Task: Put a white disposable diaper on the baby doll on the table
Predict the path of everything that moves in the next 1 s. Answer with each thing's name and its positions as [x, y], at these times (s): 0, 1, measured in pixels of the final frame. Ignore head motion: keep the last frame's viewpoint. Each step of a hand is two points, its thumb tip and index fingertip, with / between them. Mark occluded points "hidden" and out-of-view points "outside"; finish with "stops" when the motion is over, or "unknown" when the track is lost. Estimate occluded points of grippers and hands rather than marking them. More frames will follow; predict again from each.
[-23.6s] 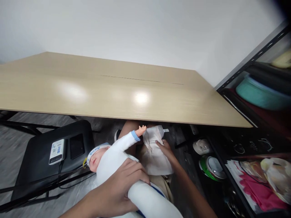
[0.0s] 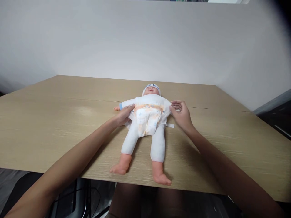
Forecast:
right hand: [170, 106]/[173, 104] [163, 116]/[158, 104]

